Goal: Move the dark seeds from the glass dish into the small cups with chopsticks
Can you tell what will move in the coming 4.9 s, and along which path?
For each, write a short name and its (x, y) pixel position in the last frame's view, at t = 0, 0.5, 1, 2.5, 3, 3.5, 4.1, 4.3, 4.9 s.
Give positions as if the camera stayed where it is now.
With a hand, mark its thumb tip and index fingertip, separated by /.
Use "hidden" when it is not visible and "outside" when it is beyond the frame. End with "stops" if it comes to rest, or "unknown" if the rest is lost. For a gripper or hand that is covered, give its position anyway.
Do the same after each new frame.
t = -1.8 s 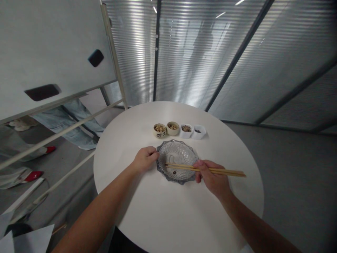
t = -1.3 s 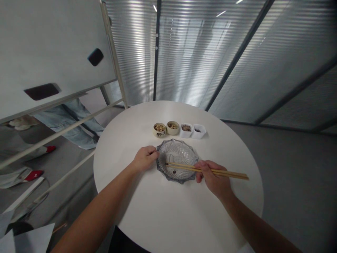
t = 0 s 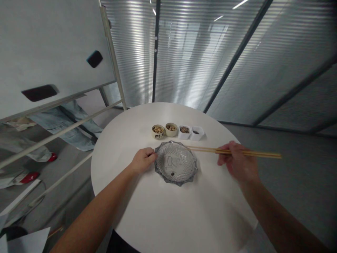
pair of wooden chopsticks: (234, 153) (213, 168) (214, 169) (233, 143) (202, 170) (195, 178) (204, 178) (202, 173) (194, 172)
left hand: (156, 154)/(151, 160) (156, 155)/(151, 160) (156, 155)/(151, 160) (155, 155)/(149, 160) (154, 155)/(148, 160) (152, 154)/(147, 160) (152, 153)/(151, 155) (152, 153)/(152, 151) (154, 155)/(153, 147)
right hand: (230, 141)/(221, 148) (205, 161)/(202, 169) (207, 159)/(203, 168) (238, 134)/(226, 139) (196, 163)/(192, 169) (187, 174)/(185, 177) (199, 174)/(193, 168) (200, 170)/(194, 167) (197, 172)/(188, 170)

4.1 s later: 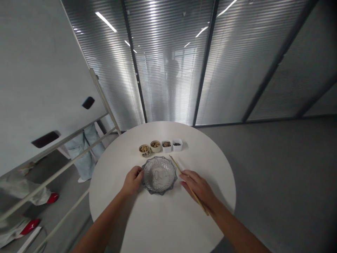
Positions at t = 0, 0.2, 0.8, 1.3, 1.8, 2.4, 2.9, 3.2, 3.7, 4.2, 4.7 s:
pair of wooden chopsticks: (189, 185) (191, 180) (185, 182) (179, 181) (178, 180) (186, 178) (206, 175) stops
scalloped glass dish: (159, 175) (159, 175) (159, 175) (159, 175) (159, 175) (159, 175) (166, 175) (172, 174) (184, 174) stops
white cup of dark seeds: (177, 145) (177, 145) (177, 145) (177, 145) (177, 145) (177, 145) (177, 145) (177, 145) (177, 145) (173, 144) (184, 142)
left hand: (143, 172)/(143, 174) (143, 171)/(144, 170) (145, 173)/(144, 165) (149, 181)/(146, 167) (150, 182)/(146, 167) (148, 181)/(145, 167) (154, 181)/(151, 166) (161, 180)/(157, 165) (165, 169)/(160, 156) (145, 154)/(137, 141) (149, 154)/(143, 141)
right hand: (183, 182)/(178, 177) (187, 178)/(183, 176) (186, 180)/(179, 181) (177, 184)/(177, 173) (174, 190)/(177, 177) (186, 185)/(183, 172) (204, 181)/(201, 168) (206, 175)/(206, 159) (193, 159)/(191, 147) (173, 148)/(169, 137) (183, 147)/(180, 138)

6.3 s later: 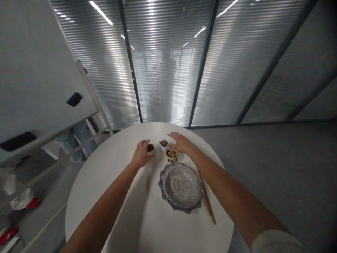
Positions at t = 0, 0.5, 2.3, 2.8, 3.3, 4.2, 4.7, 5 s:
pair of wooden chopsticks: (205, 193) (205, 193) (205, 193) (205, 193) (203, 190) (198, 184) stops
plain beige cup of nuts: (150, 149) (155, 147) (175, 145) stops
white cup of brown nuts: (164, 145) (169, 142) (187, 143) stops
left hand: (154, 154)/(150, 141) (159, 151)/(153, 139) (169, 139)/(181, 144) (151, 155)/(160, 153) (158, 171)/(165, 168) (156, 177)/(160, 173) outside outside
right hand: (169, 145)/(169, 135) (167, 144)/(167, 141) (192, 137)/(186, 141) (215, 154)/(205, 150) unknown

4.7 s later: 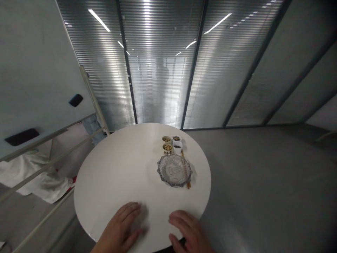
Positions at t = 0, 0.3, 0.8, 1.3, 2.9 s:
left hand: (137, 230)/(142, 212) outside/(144, 221) (137, 237)/(141, 206) (139, 228)/(138, 199) (140, 225)/(136, 197)
right hand: (173, 234)/(169, 225) outside/(144, 225) (149, 236)/(149, 201) (147, 223)/(153, 194) unknown

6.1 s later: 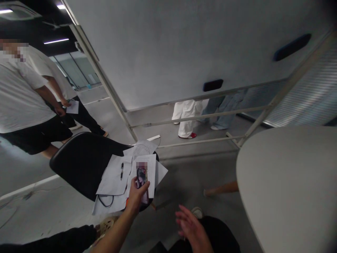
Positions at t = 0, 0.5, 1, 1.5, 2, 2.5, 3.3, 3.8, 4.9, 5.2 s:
smartphone: (142, 183) (167, 202) (166, 201) (168, 202) stops
left hand: (147, 181)/(140, 177) (155, 193)/(162, 191) (155, 192)/(162, 190) (157, 193)/(163, 193) (157, 194)/(164, 193) (157, 194)/(163, 193) (157, 193)/(165, 194) (156, 193)/(164, 194) (155, 192)/(165, 190) (154, 191)/(164, 191)
right hand: (181, 214)/(176, 204) (165, 225)/(166, 195) (165, 225)/(167, 195) (168, 225)/(168, 197) (168, 213)/(167, 198) (169, 220)/(167, 199) (172, 221)/(167, 199) stops

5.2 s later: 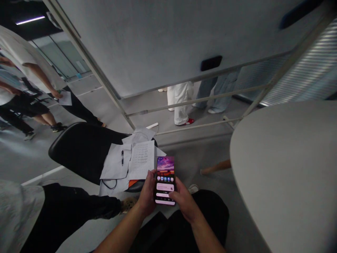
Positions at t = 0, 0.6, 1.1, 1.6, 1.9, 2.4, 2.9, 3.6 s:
right hand: (169, 195)/(164, 176) (168, 187)/(164, 175) (168, 194)/(163, 175) (167, 196)/(161, 177) (167, 197)/(162, 176) (166, 174)/(162, 179) (162, 175)/(164, 176) (166, 190)/(163, 176)

